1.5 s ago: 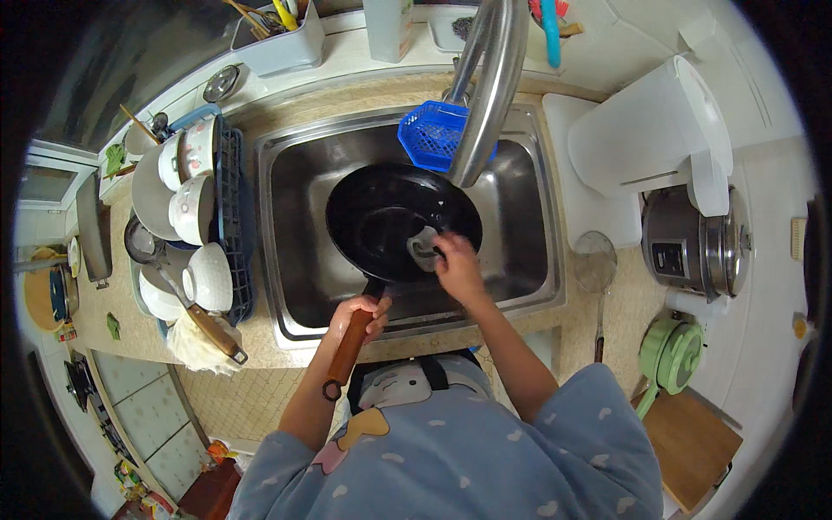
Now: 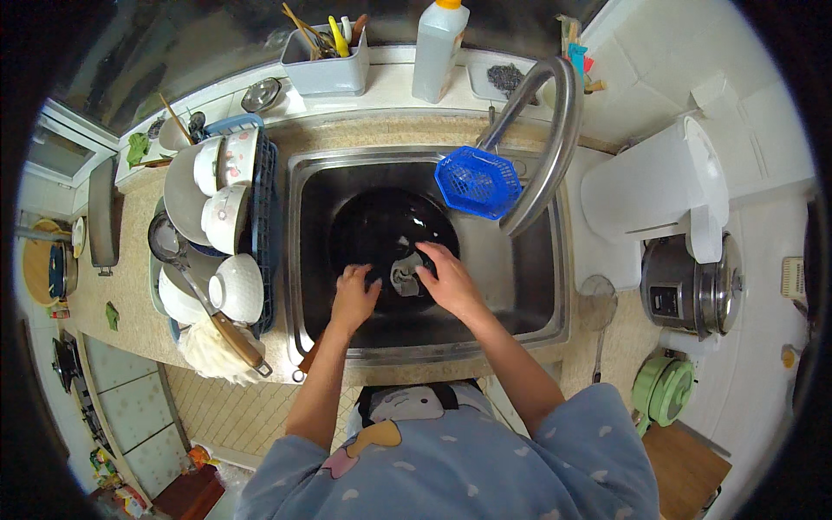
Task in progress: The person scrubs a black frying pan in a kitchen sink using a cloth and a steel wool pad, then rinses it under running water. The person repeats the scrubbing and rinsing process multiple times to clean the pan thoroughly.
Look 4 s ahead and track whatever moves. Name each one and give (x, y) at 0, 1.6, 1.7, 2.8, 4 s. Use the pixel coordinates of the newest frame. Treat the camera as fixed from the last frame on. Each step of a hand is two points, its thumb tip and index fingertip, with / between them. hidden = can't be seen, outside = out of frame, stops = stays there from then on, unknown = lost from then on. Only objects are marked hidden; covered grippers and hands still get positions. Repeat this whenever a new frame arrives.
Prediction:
small grey dishcloth: (406, 276) (433, 102) (439, 86) (443, 53) (424, 259)
left hand: (377, 286)/(367, 270) (416, 91)/(433, 95) (418, 60)/(446, 65) (422, 31)/(454, 29) (388, 261)/(380, 244)
right hand: (422, 265)/(424, 240) (496, 8)/outside outside outside (423, 256)/(421, 248)

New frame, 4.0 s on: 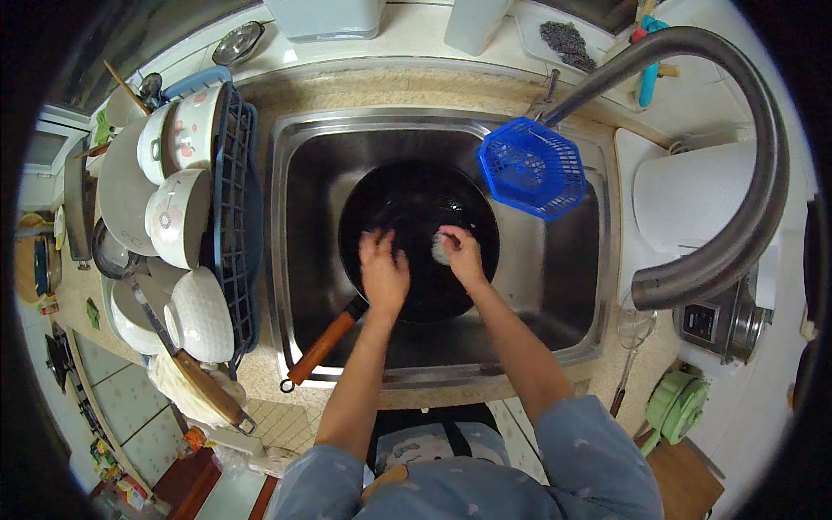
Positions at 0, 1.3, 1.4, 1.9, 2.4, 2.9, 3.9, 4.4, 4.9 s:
black frying pan with wooden handle: (417, 240) (421, 238) (423, 239) (428, 245) (429, 246) (430, 243) (444, 250) stops
small grey dishcloth: (442, 247) (482, 220) (473, 244) (476, 229) (465, 213) (377, 250) (413, 214) (419, 283) (447, 304)
left hand: (400, 253)/(390, 232) (353, 255)/(351, 227) (354, 256)/(351, 228) (359, 257)/(355, 230) (363, 258)/(358, 237) (352, 239)/(361, 236) (378, 251)/(375, 232) (381, 249)/(377, 231) (384, 245)/(378, 229)
right hand: (441, 244)/(439, 234) (487, 244)/(480, 227) (477, 264)/(468, 246) (481, 250)/(470, 232) (465, 215)/(468, 208) (378, 251)/(371, 240) (422, 217)/(419, 210) (423, 283)/(417, 276) (446, 305)/(444, 298)

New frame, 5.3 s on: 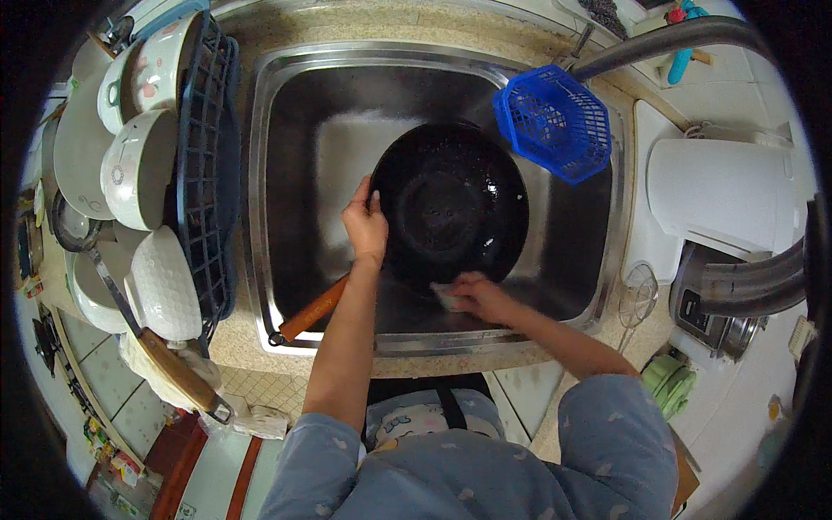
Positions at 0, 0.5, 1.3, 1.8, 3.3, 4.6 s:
small grey dishcloth: (449, 295) (471, 243) (406, 148) (517, 186) (377, 192) (370, 264)
left hand: (375, 192)/(370, 175) (382, 192)/(376, 175) (377, 202)/(372, 182) (376, 206)/(372, 187) (334, 195)/(374, 183) (377, 207)/(382, 207)
right hand: (461, 299)/(452, 290) (477, 254)/(471, 242) (414, 151)/(407, 147) (513, 190)/(515, 186) (376, 196)/(381, 182) (378, 278)/(377, 272)

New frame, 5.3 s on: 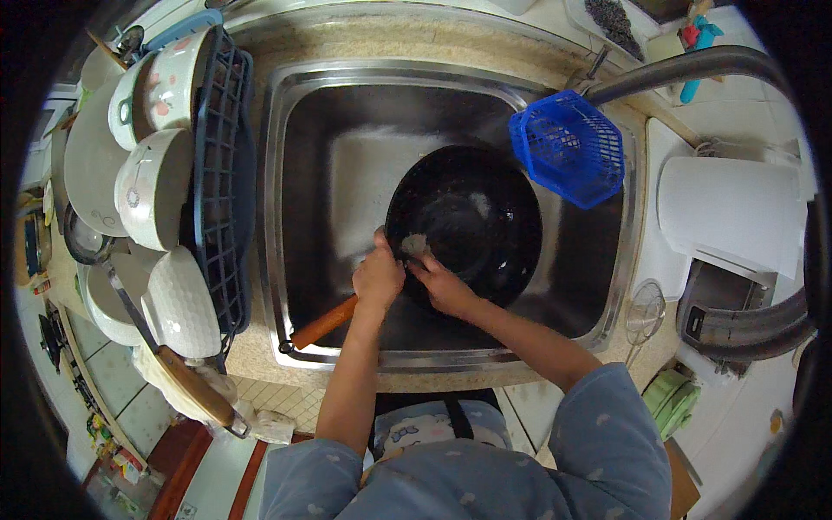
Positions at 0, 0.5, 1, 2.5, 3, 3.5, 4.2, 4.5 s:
small grey dishcloth: (415, 246) (493, 255) (494, 203) (452, 166) (425, 273) (495, 249) (544, 192) (526, 225)
right hand: (430, 278)/(412, 259) (492, 261)/(489, 252) (487, 215)/(488, 205) (454, 179)/(455, 175) (436, 275)/(428, 263) (489, 257)/(491, 250) (547, 196)/(545, 188) (512, 249)/(508, 239)

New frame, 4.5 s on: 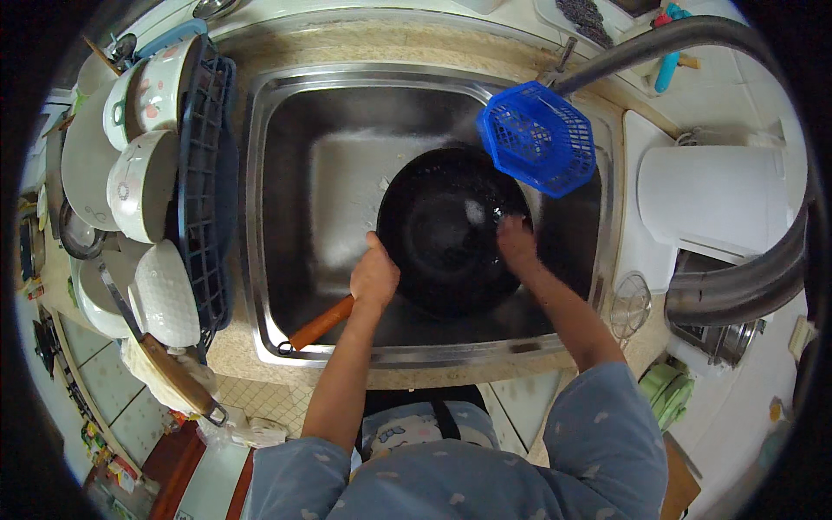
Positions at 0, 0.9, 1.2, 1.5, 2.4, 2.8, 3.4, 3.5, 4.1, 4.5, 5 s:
black frying pan with wooden handle: (454, 233) (452, 232) (454, 234) (453, 231) (453, 233) (455, 236) (452, 229) (453, 230) (449, 238) (450, 238) (472, 257)
small grey dishcloth: (507, 224) (424, 285) (423, 168) (388, 233) (406, 216) (473, 265) (385, 252) (366, 270) (355, 285) (347, 296) (400, 283)
left hand: (382, 257)/(368, 239) (386, 256)/(372, 243) (385, 254)/(371, 240) (387, 257)/(373, 239) (384, 246)/(373, 239) (383, 248)/(373, 240) (351, 228)/(366, 253) (338, 230)/(359, 259) (267, 270)/(287, 266) (319, 315)/(310, 299) (333, 338)/(326, 310)
right hand: (494, 248)/(490, 238) (428, 289)/(421, 272) (414, 175)/(423, 163) (386, 234)/(386, 216) (420, 228)/(413, 214) (477, 271)/(477, 262) (386, 254)/(385, 236) (372, 278)/(367, 261) (312, 320)/(303, 313) (358, 296)/(342, 280) (412, 280)/(390, 259)

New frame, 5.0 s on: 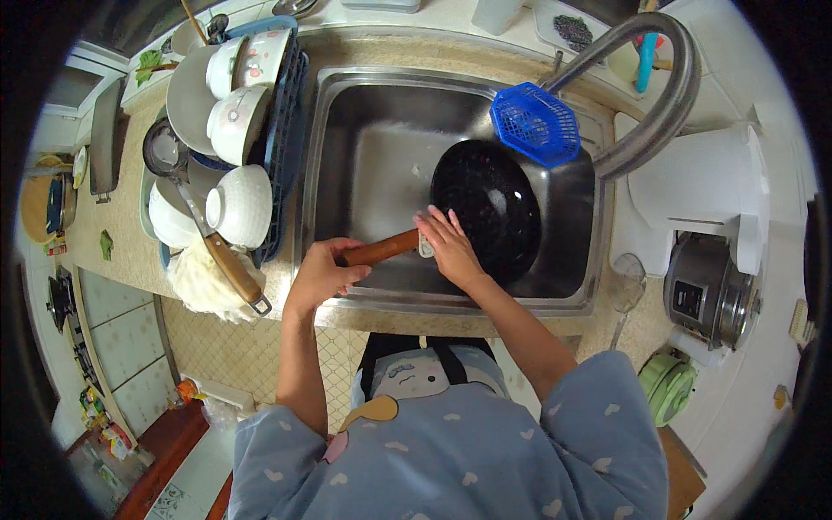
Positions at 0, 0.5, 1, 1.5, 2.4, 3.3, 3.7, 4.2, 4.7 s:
black frying pan with wooden handle: (485, 213) (490, 213) (491, 213) (496, 213) (482, 188) (479, 198) (480, 204) (467, 208) (463, 208)
small grey dishcloth: (425, 243) (417, 227) (422, 224) (429, 224) (501, 220) hidden hidden (485, 289) (416, 225)
left hand: (368, 271)/(364, 250) (346, 202)/(351, 219) (337, 213)/(338, 231) (343, 208)/(340, 225) (390, 198)/(371, 224) (330, 273)/(328, 293) (326, 238)/(337, 237) (316, 235)/(327, 240) (324, 242)/(333, 249)
right hand: (436, 242)/(419, 221) (426, 230)/(415, 198) (426, 227)/(422, 196) (444, 238)/(429, 219) (507, 225)/(510, 208) (531, 230)/(522, 219) (511, 249)/(498, 237) (487, 283)/(480, 275) (424, 230)/(422, 204)

